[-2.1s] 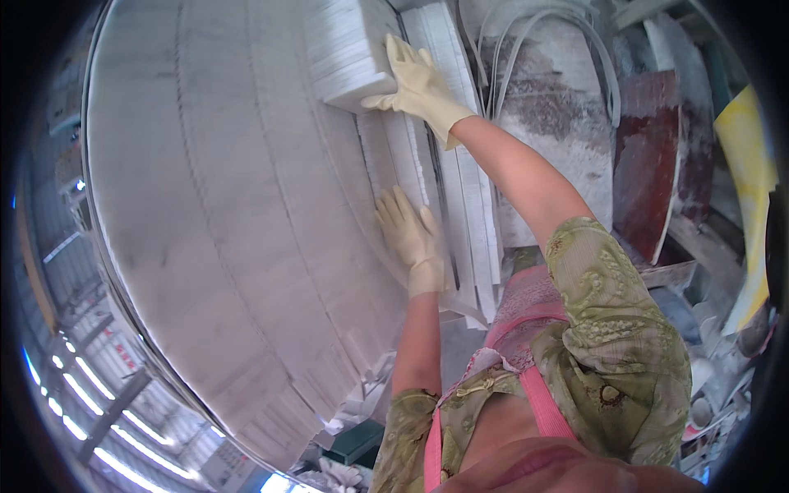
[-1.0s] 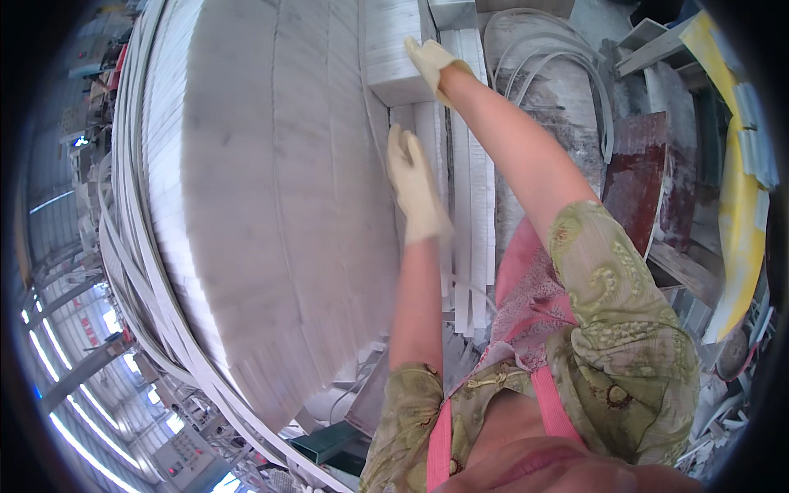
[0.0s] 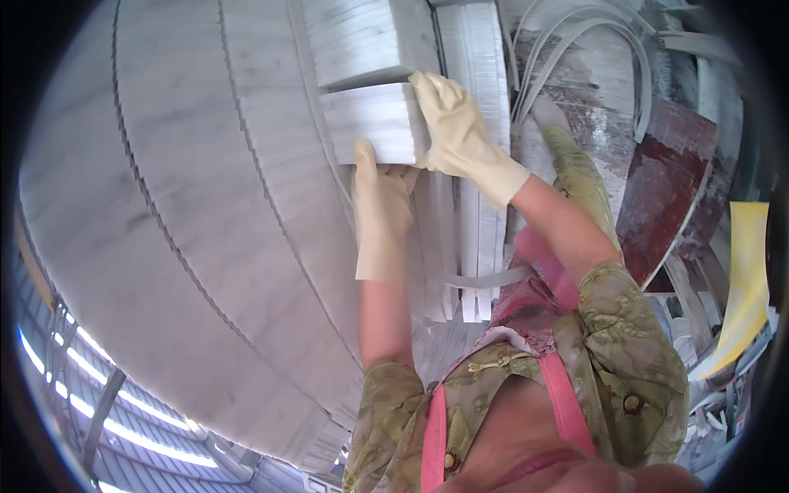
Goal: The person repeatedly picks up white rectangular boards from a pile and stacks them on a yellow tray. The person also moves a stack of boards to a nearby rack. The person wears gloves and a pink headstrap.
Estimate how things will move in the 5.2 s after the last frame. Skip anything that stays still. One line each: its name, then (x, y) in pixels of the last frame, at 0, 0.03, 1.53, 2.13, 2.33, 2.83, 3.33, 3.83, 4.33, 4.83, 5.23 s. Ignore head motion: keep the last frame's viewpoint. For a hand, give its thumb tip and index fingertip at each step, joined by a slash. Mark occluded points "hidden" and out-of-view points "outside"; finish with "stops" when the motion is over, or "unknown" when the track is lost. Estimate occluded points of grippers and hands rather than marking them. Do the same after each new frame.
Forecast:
stack of white rectangular boards: (374, 123) (373, 124) (385, 106) (383, 104) (383, 104) (383, 104) (383, 104) hidden hidden hidden hidden
left hand: (358, 137)/(380, 133) (356, 140)/(378, 135) (374, 119)/(397, 130) (415, 249)/(405, 229) (424, 258)/(415, 238) (389, 250)/(393, 223) (456, 221)/(450, 195) (627, 400)/(616, 375) (688, 410)/(687, 390) (743, 389)/(746, 376) (747, 380)/(749, 369)
right hand: (410, 148)/(418, 74) (408, 146)/(415, 77) (435, 72)/(445, 41) (471, 33)/(472, 21) (462, 7)/(455, 3) (632, 332)/(632, 313) (632, 390)/(629, 381) (728, 362)/(738, 370) (736, 345)/(746, 348) (732, 366)/(737, 359) (744, 363)/(748, 363)

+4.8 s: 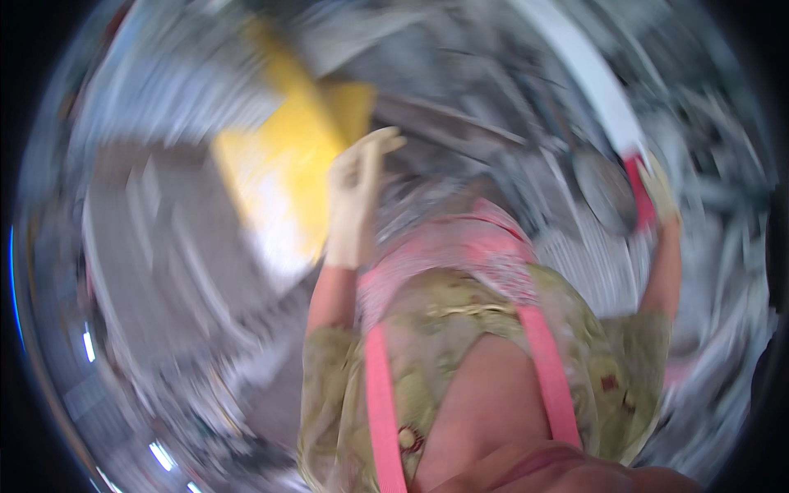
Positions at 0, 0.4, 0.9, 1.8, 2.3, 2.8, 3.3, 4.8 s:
small white board: (620, 127) (619, 126) (616, 130) (533, 86) (291, 214) (279, 227) (273, 229) (272, 200)
small white board: hidden hidden hidden hidden hidden (609, 110) (599, 90) (276, 196)
left hand: (377, 139)/(391, 130) (453, 114)/(460, 109) (403, 147)/(409, 140) (362, 197)/(365, 185) (272, 206)/(276, 200) (274, 228)/(269, 220) (272, 227)/(266, 222) (280, 190)/(274, 193)
right hand: (640, 166)/(642, 152) (621, 127)/(633, 116) (612, 149)/(626, 118) (538, 87)/(531, 67) (294, 238)/(290, 219) (614, 141)/(622, 110) (605, 108)/(604, 80) (308, 219)/(296, 201)

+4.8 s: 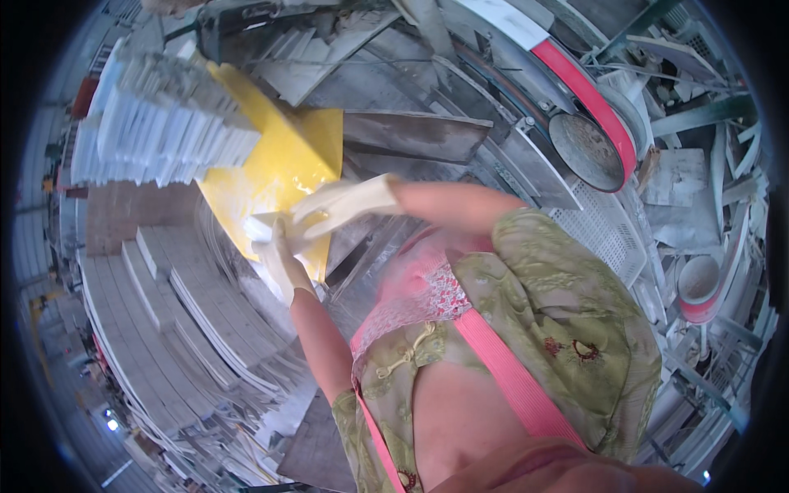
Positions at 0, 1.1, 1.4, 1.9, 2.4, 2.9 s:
small white board: (266, 234) (272, 242) (274, 247) (280, 239) (284, 231) (280, 240)
small white board: (270, 224) (270, 237) (273, 241) (274, 231) (281, 221) (277, 226)
small white board: (518, 27) (504, 7) outside outside (277, 206) (275, 215)
left hand: (273, 219)/(267, 226) (269, 231)/(253, 238) (269, 236)/(254, 240) (270, 222)/(267, 229) (270, 214)/(275, 221) (261, 224)/(268, 229)
right hand: (305, 237)/(291, 224) (509, 34)/(494, 10) (504, 33)/(479, 3) outside (272, 202)/(277, 192) (295, 216)/(272, 202)

